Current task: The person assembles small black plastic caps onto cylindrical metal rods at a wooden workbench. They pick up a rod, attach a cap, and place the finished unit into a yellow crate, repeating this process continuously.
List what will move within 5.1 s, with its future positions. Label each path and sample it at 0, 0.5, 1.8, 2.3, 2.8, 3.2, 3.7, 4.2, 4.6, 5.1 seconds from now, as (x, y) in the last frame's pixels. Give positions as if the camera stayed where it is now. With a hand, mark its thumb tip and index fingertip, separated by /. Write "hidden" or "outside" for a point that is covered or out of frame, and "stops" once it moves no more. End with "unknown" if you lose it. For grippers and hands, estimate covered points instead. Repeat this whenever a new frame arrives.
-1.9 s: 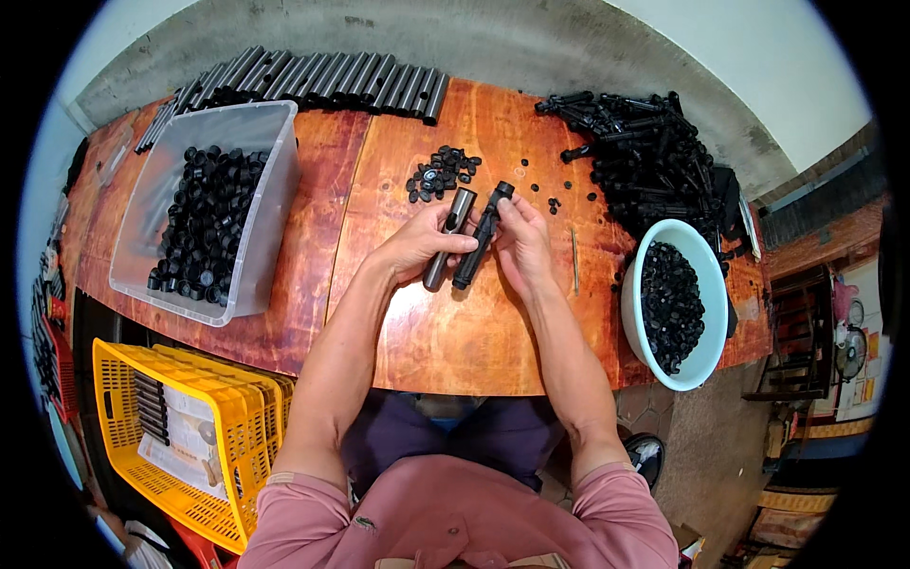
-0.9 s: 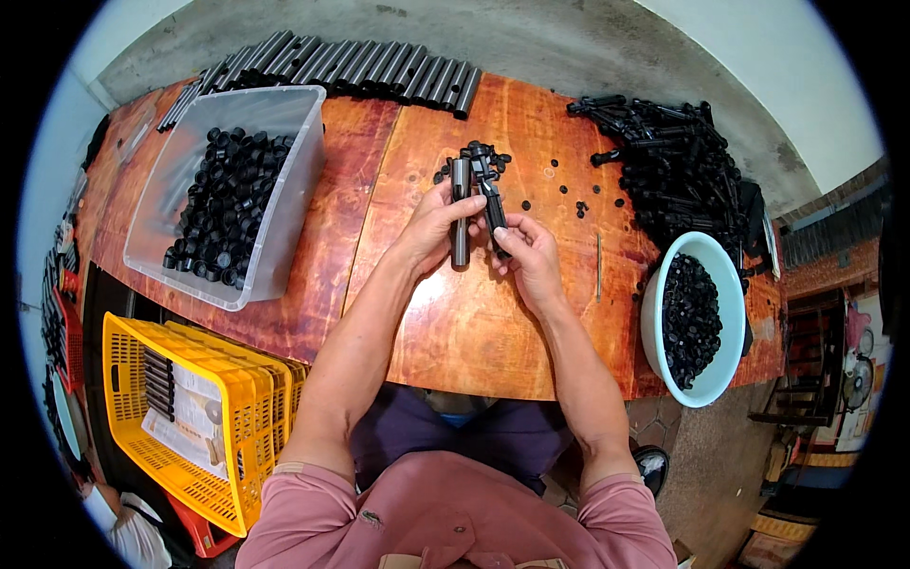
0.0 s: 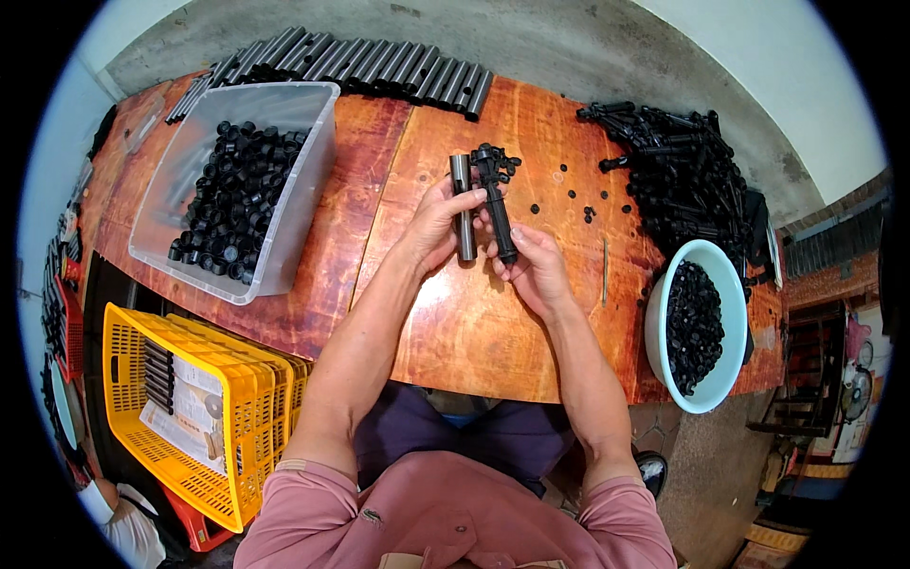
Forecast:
gray metal tube with side hole: (464, 209) (462, 202) (418, 171) (419, 168) (475, 140) (513, 153) (563, 194) (560, 199) stops
long black plastic insert: (496, 208) (498, 206) (461, 239) (460, 235) (494, 223) (499, 242) (509, 265) stops
left hand: (484, 191)/(483, 178) (460, 169)/(478, 167) (390, 146)/(414, 137) (394, 146)/(423, 138) (493, 185)/(496, 171) (517, 211)/(524, 201) (534, 238)/(543, 230) (525, 232)/(537, 237) stops
right hand: (514, 227)/(490, 225) (514, 228)/(491, 227) (468, 257)/(469, 238) (467, 256)/(470, 238) (489, 239)/(496, 224) (542, 217)/(543, 207) (563, 207)/(553, 203) (561, 206)/(547, 204) stops

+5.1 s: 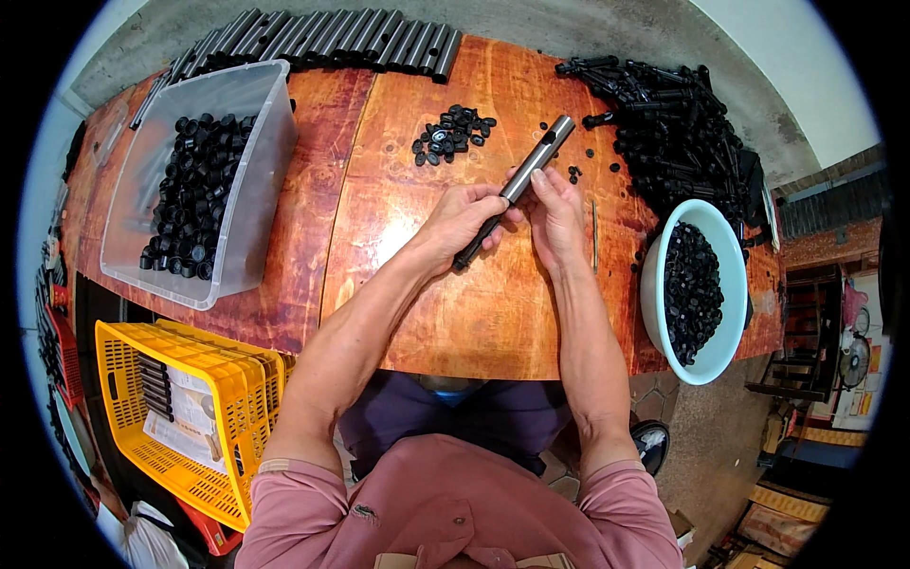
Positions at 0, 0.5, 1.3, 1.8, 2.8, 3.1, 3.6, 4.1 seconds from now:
gray metal tube with side hole: (537, 161) (430, 110) (387, 163) (385, 163) (423, 173) (446, 188) (456, 189) (407, 164)
long black plastic insert: (482, 232) (471, 188) (432, 218) (430, 218) (450, 236) (462, 253) (478, 256) (450, 216)
left hand: (502, 197)/(514, 207) (432, 133)/(451, 136) (339, 135)/(379, 132) (335, 135)/(373, 132) (375, 137)/(416, 143) (401, 145)/(441, 156) (417, 141)/(459, 146) (359, 134)/(396, 127)
right hand: (536, 171)/(521, 170) (470, 205)/(478, 181) (437, 232)/(441, 217) (437, 235)/(453, 198) (470, 241)/(502, 172) (475, 233)/(502, 166) (511, 198)/(504, 170) (443, 223)/(448, 211)

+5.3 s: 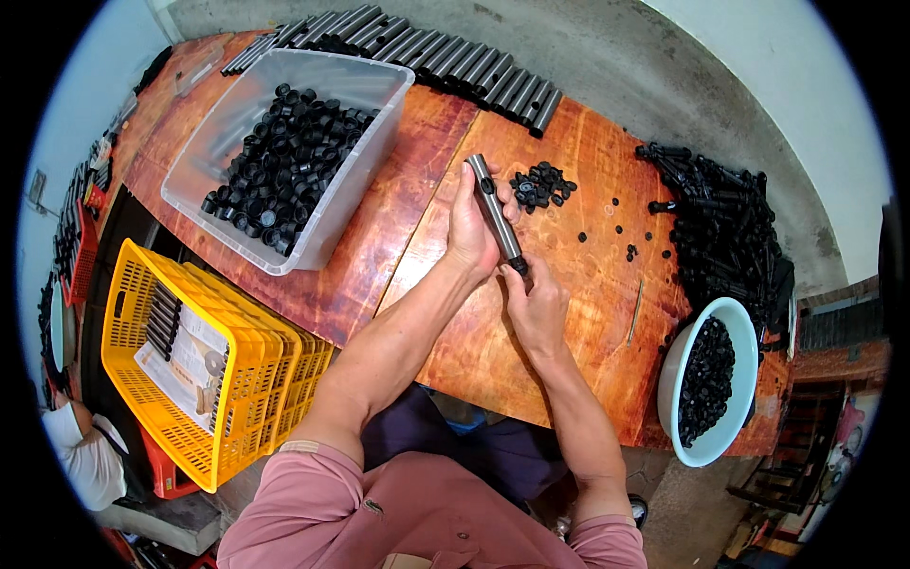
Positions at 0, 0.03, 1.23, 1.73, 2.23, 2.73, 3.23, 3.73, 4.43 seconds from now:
gray metal tube with side hole: (495, 208) (495, 208) (535, 240) (494, 204) (493, 206) (495, 207) (487, 206) (529, 229) (547, 251)
long black plastic insert: (519, 265) (519, 265) (540, 300) (518, 254) (516, 261) (518, 262) (505, 260) (519, 288) (524, 302)
thin metal pick tool: (636, 310) (636, 310) (636, 310) (636, 310) (636, 310) (636, 310) (636, 310) (639, 304) (630, 249)
left hand: (462, 163)/(495, 173) (463, 162)/(495, 172) (513, 191)/(545, 199) (463, 164)/(490, 164) (463, 166)/(493, 160) (460, 166)/(490, 161) (461, 164)/(487, 161) (522, 186)/(545, 191) (552, 215)/(577, 219)
right hand: (507, 268)/(520, 253) (506, 269)/(520, 253) (589, 265)/(584, 235) (516, 262)/(530, 250) (511, 268)/(526, 262) (512, 265)/(526, 262) (508, 267)/(520, 259) (647, 307)/(652, 310) (630, 242)/(627, 238)

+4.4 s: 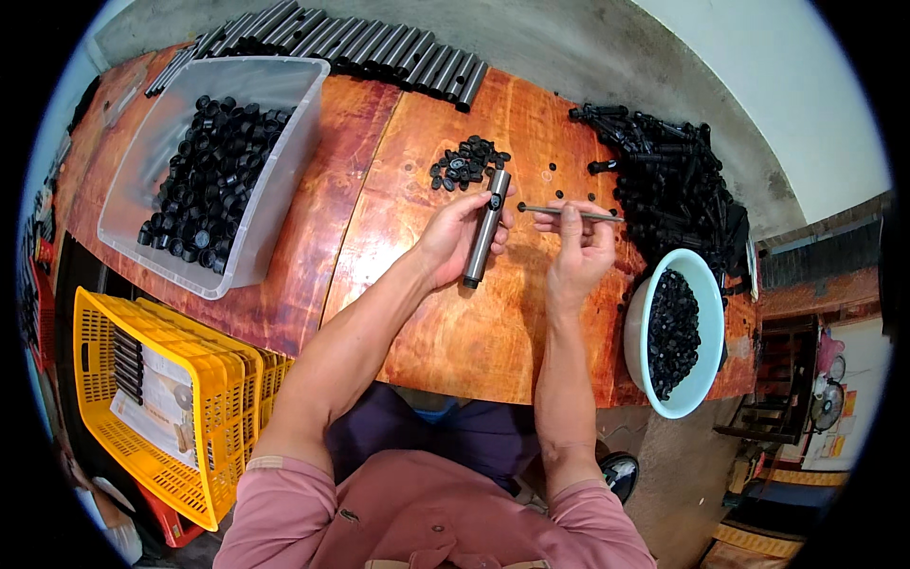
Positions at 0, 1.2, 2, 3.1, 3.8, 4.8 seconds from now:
gray metal tube with side hole: (486, 226) (490, 232) (490, 231) (485, 223) (489, 219) (508, 247)
thin metal pick tool: (572, 213) (548, 229) (544, 229) (578, 220) hidden (584, 257)
left hand: (486, 188)/(513, 189) (499, 200)/(508, 202) (502, 201)/(510, 206) (482, 187)/(503, 193) (505, 204)/(505, 174) (513, 269)/(510, 264)
right hand: (570, 206)/(567, 202) (533, 223)/(538, 216) (530, 223)/(535, 217) (565, 217)/(572, 208) (563, 222)/(572, 208) (484, 248)/(503, 233)

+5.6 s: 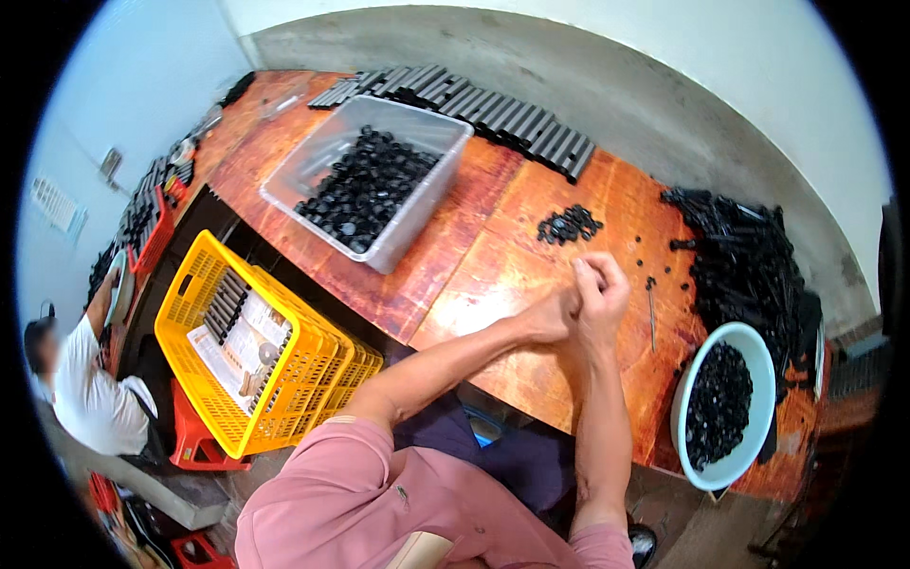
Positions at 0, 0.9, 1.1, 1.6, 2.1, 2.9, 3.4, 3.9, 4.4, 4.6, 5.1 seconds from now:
gray metal tube with side hole: hidden hidden hidden (580, 321) (583, 328) (583, 330) (580, 333) (582, 330) (560, 297) (546, 280) (542, 272)
long black plastic insert: hidden hidden hidden (564, 366) (579, 369) (576, 370) (568, 375) (561, 372) (553, 341) (559, 323) (561, 313)
left hand: (596, 326)/(601, 298) (591, 349)/(596, 347) (597, 343)/(605, 328) (584, 317)/(591, 321) (597, 324)/(596, 327) (587, 318)/(591, 326) (592, 323)/(590, 327) (581, 316)/(590, 324) (575, 286)/(570, 283) (571, 271)/(556, 263) (544, 253)/(540, 259)
right hand: (572, 267)/(575, 260) (600, 277)/(589, 283) (606, 262)/(593, 262) (602, 272)/(600, 258) (592, 281)/(585, 267) (595, 283)/(587, 268) (595, 284)/(589, 267) (605, 283)/(601, 263) (597, 280)/(589, 268) (576, 299)/(575, 293) (568, 301)/(565, 292)

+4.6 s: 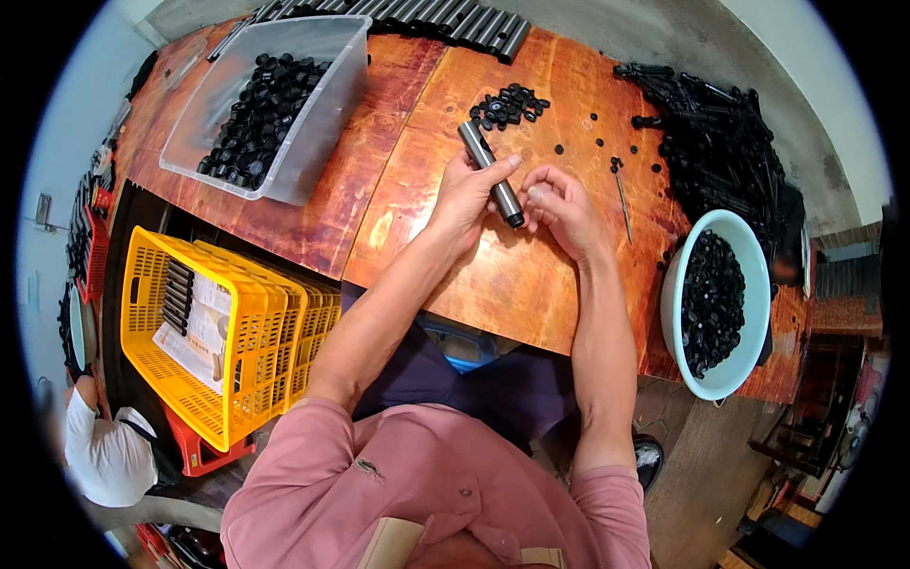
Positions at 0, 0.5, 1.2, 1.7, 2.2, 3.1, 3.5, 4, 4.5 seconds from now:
gray metal tube with side hole: (491, 172) (484, 163) (483, 163) (488, 157) (525, 181) (487, 180) (483, 172) (483, 172) (497, 173)
round black plastic cap: hidden hidden hidden hidden hidden hidden (431, 115) (465, 129) (474, 132)
left hand: (519, 158)/(501, 151) (483, 140)/(480, 149) (487, 136)/(479, 149) (498, 137)/(486, 145) (436, 134)/(426, 95) (263, 83)/(269, 67) (427, 115)/(441, 95) (457, 129)/(474, 118) (472, 119)/(507, 130)
right hand: (531, 189)/(528, 183) (521, 193)/(516, 183) (524, 186)/(512, 183) (518, 193)/(510, 183) (523, 218)/(507, 189) (488, 220)/(484, 192) (488, 212)/(487, 186) (486, 212)/(487, 183) (491, 197)/(505, 180)

